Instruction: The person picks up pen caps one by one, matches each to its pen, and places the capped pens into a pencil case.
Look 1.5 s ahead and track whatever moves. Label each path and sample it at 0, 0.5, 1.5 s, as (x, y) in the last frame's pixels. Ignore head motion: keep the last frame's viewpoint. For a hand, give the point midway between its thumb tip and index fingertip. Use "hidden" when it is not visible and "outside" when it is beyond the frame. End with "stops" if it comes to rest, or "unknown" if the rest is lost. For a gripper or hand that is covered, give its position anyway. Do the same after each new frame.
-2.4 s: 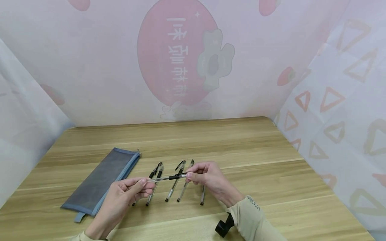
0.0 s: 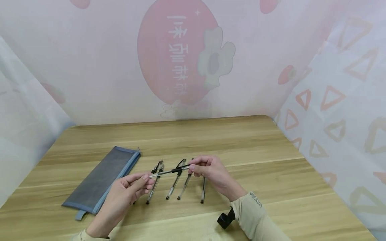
clear gel pen with black grip: (164, 173) (164, 172) (155, 166)
clear pen cap with black clip: (185, 167) (185, 167) (173, 151)
right hand: (183, 166) (184, 166) (171, 150)

